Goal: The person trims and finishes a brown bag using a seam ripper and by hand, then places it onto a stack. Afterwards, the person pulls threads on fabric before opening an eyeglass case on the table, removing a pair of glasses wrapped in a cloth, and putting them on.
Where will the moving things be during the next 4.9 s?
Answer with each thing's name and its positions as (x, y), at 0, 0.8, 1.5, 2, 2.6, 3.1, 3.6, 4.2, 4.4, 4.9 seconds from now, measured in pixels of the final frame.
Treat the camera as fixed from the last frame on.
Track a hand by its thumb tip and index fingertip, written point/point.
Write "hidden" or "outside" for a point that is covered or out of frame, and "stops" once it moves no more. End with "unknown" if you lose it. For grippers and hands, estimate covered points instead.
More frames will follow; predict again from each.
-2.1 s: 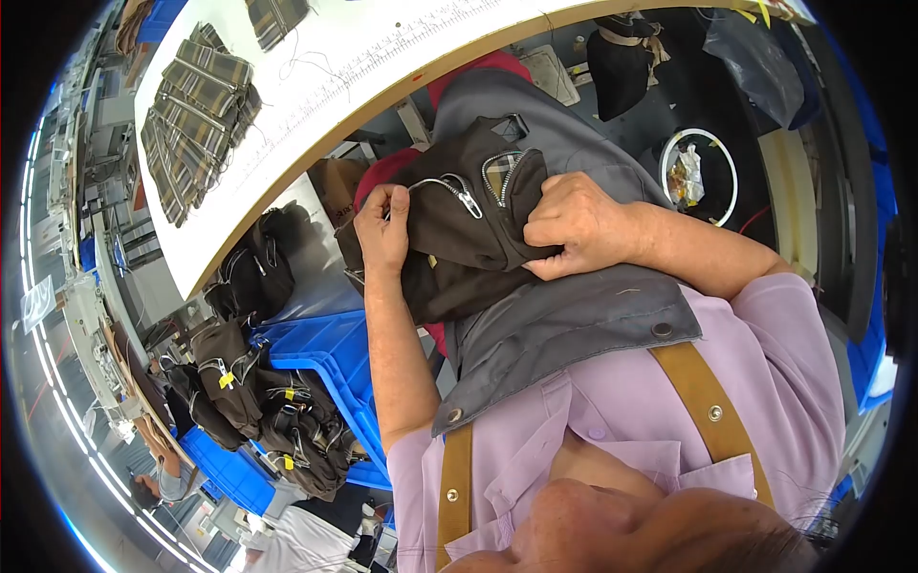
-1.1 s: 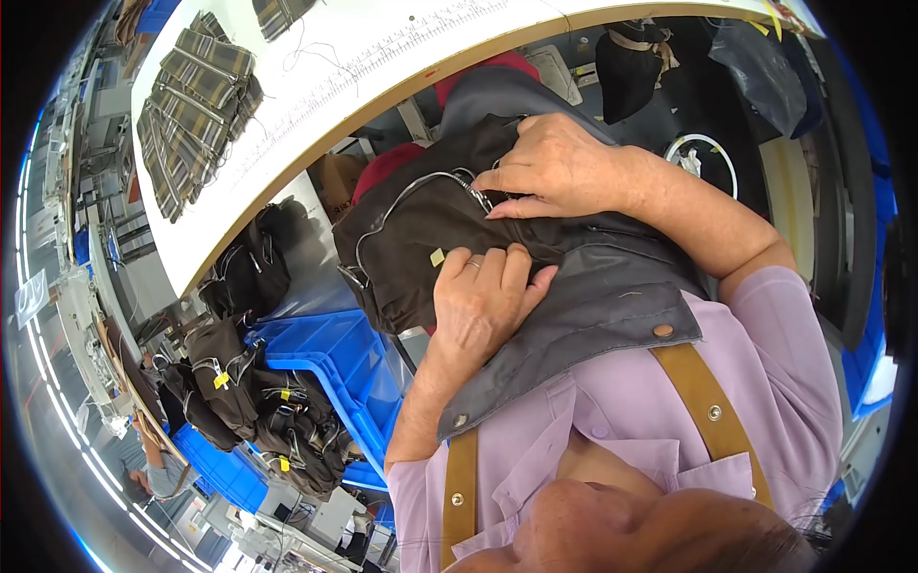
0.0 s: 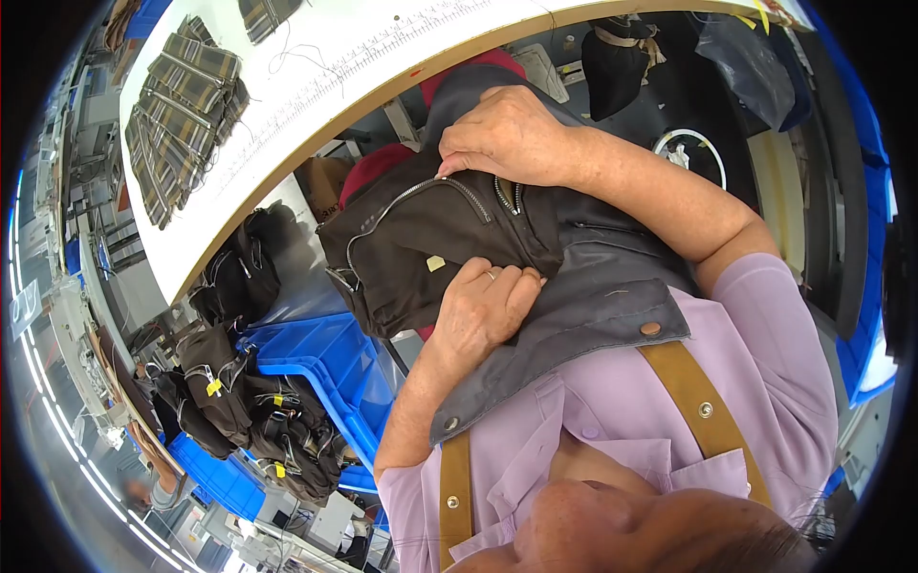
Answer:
brown zippered bag: (435, 241) (430, 242) (387, 215) (269, 271) (90, 408) (206, 365) (222, 412) (257, 419) stops
left hand: (535, 283)/(529, 282) (517, 303)/(499, 307) (381, 245)/(342, 214) (257, 285)/(234, 274) (88, 450)/(81, 424) (221, 316)/(227, 318) (215, 373)/(207, 366) (244, 382)/(236, 382) (202, 349)/(197, 345) (506, 186)/(468, 143)
right hand: (447, 177)/(460, 156) (443, 152)/(457, 137) (473, 132)/(482, 130) (477, 154)/(490, 154) (480, 154)/(492, 154) (458, 161)/(470, 160) (449, 170)/(460, 166) (475, 180)/(486, 171) (481, 171)/(486, 166) (458, 145)/(465, 159)

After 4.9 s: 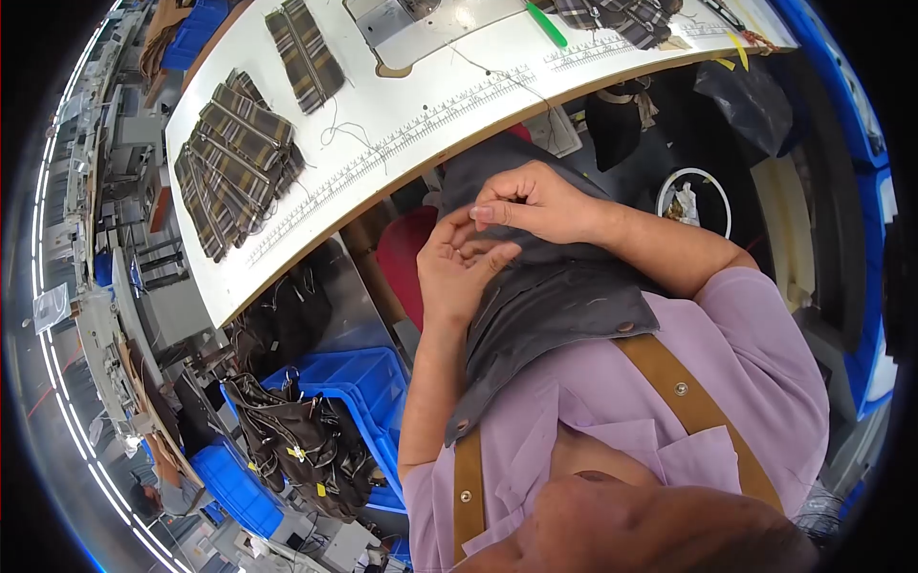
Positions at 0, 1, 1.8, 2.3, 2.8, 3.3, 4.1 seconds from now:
left hand: (515, 246)/(486, 210) (481, 259)/(470, 228) (472, 241)/(465, 237) (481, 244)/(457, 260) (483, 251)/(456, 264) (486, 258)/(455, 247) (458, 257)/(448, 252)
right hand: (477, 217)/(483, 225) (483, 226)/(487, 215) (485, 234)/(487, 229) (486, 243)/(483, 231) (484, 240)/(483, 230) (488, 241)/(490, 230) (497, 208)/(504, 202)

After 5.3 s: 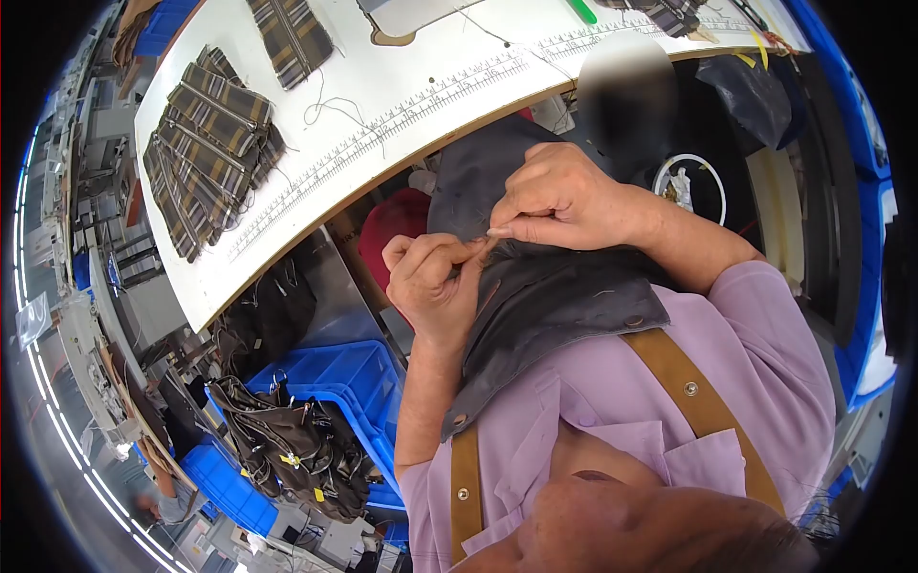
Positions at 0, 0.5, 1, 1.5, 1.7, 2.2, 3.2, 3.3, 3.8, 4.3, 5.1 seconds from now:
left hand: (486, 243)/(472, 249) (491, 246)/(466, 259) (479, 246)/(462, 244) (459, 250)/(449, 250) (456, 248)/(448, 250) (463, 243)/(454, 241) (473, 241)/(471, 233) (464, 227)/(461, 220) (469, 245)/(463, 252) (470, 243)/(449, 260) (476, 246)/(463, 249)
right hand: (508, 239)/(505, 231) (506, 240)/(507, 233) (507, 222)/(511, 219) (514, 200)/(522, 197) (516, 194)/(521, 193) (486, 249)/(469, 228) (482, 239)/(477, 229) (489, 243)/(485, 234) (492, 245)/(490, 234) (486, 244)/(486, 234) (489, 229)/(486, 219)

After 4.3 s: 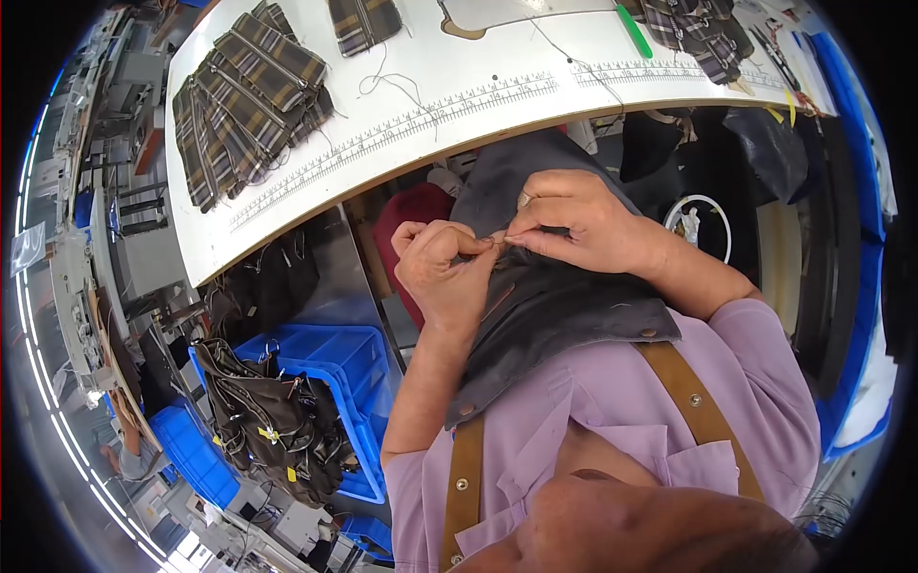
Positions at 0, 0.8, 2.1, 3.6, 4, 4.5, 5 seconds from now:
left hand: (501, 239)/(480, 251) (507, 243)/(494, 244) (488, 221)/(494, 212) (523, 247)/(498, 249) (516, 249)/(496, 245) (481, 260)/(470, 265) (472, 284)/(464, 288)
right hand: (521, 241)/(523, 232) (526, 228)/(526, 217) (516, 242)/(523, 233) (526, 223)/(530, 216) (534, 219)/(536, 213) (534, 207)/(548, 210) (562, 186)/(561, 168)

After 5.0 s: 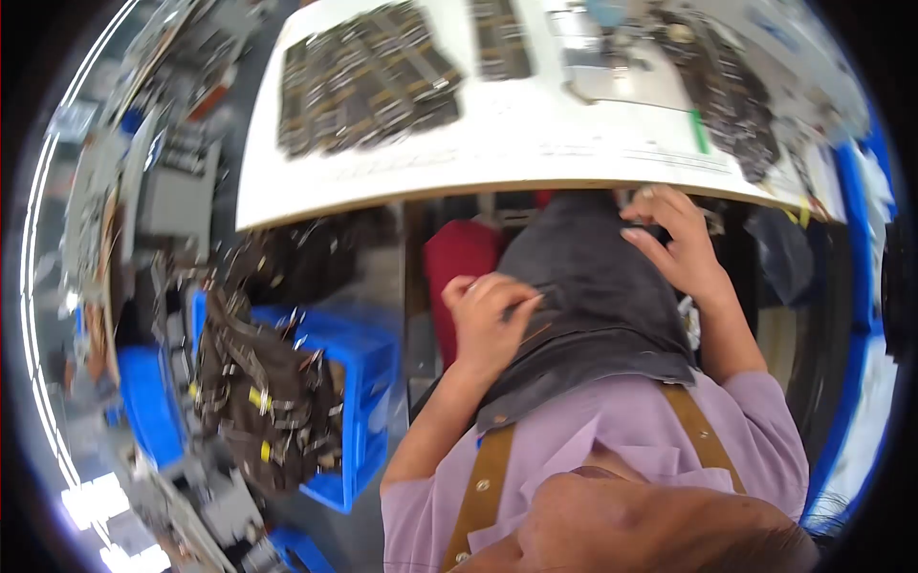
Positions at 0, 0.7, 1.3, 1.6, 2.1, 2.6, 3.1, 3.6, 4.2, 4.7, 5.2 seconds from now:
left hand: (536, 299)/(529, 300) (510, 312)/(501, 311) (510, 315)/(504, 312) (528, 302)/(523, 297) (571, 249)/(562, 246) (624, 234)/(614, 229) (601, 234)/(603, 224) (593, 200)/(588, 195) (665, 123)/(625, 92) (645, 136)/(627, 114) (672, 144)/(653, 116)
right hand: (632, 231)/(635, 218) (654, 131)/(654, 129) (634, 113)/(635, 107) (630, 116)/(634, 110) (616, 120)/(614, 114) (608, 111)/(607, 113) (690, 116)/(684, 103) (846, 155)/(844, 147) (843, 120)/(843, 114) (832, 110)/(834, 102) unknown

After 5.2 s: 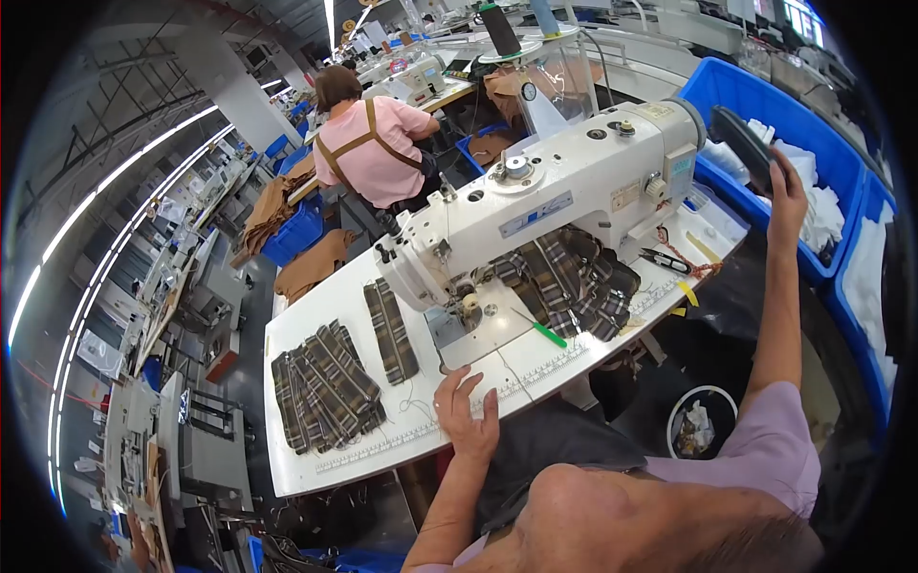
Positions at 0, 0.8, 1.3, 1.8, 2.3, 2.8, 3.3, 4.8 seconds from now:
black eyeglass case: (746, 146) (444, 454) (459, 445) (459, 430) (425, 391) stops
thin-framed glasses: hidden (437, 453) (463, 462) (470, 450) (423, 421) (432, 439) (443, 458) (494, 448)
yellow-green cleaning cloth: hidden (434, 459) (461, 461) (474, 448) (427, 419) (431, 434) (446, 458) (469, 456)
left hand: (497, 390)/(479, 377) (444, 467)/(421, 441) (459, 479)/(438, 445) (452, 462)/(449, 452) (395, 441)/(390, 434) (424, 444)/(407, 435) (421, 456)/(396, 449) (449, 461)/(452, 457)
right hand: (774, 164)/(770, 151) (464, 454)/(456, 433) (475, 410)/(480, 414) (472, 394)/(477, 395) (441, 368)/(444, 352) (458, 430)/(453, 423) (471, 466)/(472, 459) (487, 449)/(475, 444)

